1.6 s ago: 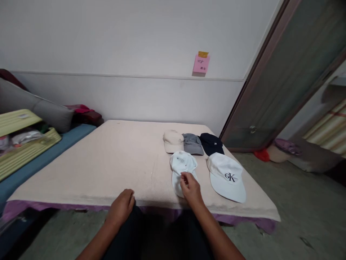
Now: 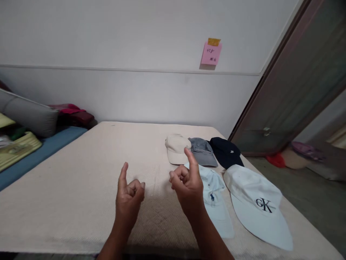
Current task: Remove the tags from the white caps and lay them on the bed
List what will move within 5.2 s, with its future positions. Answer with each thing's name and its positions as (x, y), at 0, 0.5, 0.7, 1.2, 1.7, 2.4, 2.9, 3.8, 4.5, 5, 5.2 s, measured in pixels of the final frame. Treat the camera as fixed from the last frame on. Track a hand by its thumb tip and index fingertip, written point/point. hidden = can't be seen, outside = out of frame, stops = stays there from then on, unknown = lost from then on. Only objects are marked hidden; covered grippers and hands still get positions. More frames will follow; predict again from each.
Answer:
pale blue-white polo cap: (211, 196) (211, 196) (211, 196) (211, 196) (211, 196) (198, 211) (185, 212) (183, 219) (184, 214) (184, 220) (182, 223)
left hand: (144, 184)/(125, 165) (156, 187)/(130, 163) (159, 188)/(133, 163) (164, 183)/(161, 192) (181, 187)/(178, 195) (169, 175)/(178, 177) (169, 179)/(170, 177) (175, 190)/(177, 196) (173, 185)/(177, 181) (176, 193)/(180, 195) (176, 196)/(180, 194)
right hand: (173, 173)/(185, 151) (184, 178)/(199, 154) (186, 178)/(201, 154) (196, 178)/(195, 181) (219, 180)/(221, 176) (203, 184)/(200, 178) (188, 186)/(186, 174) (177, 183)/(172, 180) (180, 181)/(179, 180) (178, 182)/(172, 180) (179, 186)/(175, 187)

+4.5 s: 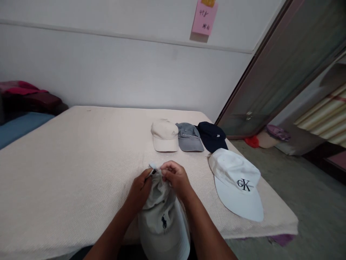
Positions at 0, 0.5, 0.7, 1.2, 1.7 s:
pale blue-white polo cap: (162, 214) (162, 221) (159, 224) (149, 219) (123, 210)
left hand: (154, 176)/(160, 171) (157, 184)/(163, 185) (157, 187)/(163, 185) (139, 176)/(143, 170) (116, 163)/(122, 159)
right hand: (162, 171)/(162, 169) (161, 172)/(153, 171) (162, 176)/(157, 178) (169, 163)/(169, 166) (149, 177)/(144, 177)

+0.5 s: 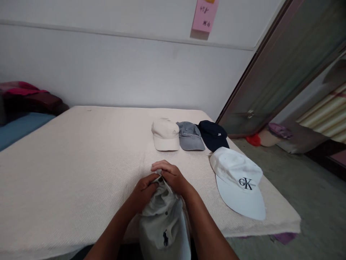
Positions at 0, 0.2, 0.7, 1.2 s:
pale blue-white polo cap: (164, 220) (161, 224) (151, 219) (124, 210)
left hand: (159, 184)/(164, 185) (159, 187)/(164, 184) (140, 176)/(144, 169) (117, 163)/(123, 159)
right hand: (162, 172)/(154, 170) (163, 176)/(158, 178) (170, 162)/(170, 166) (150, 176)/(145, 177)

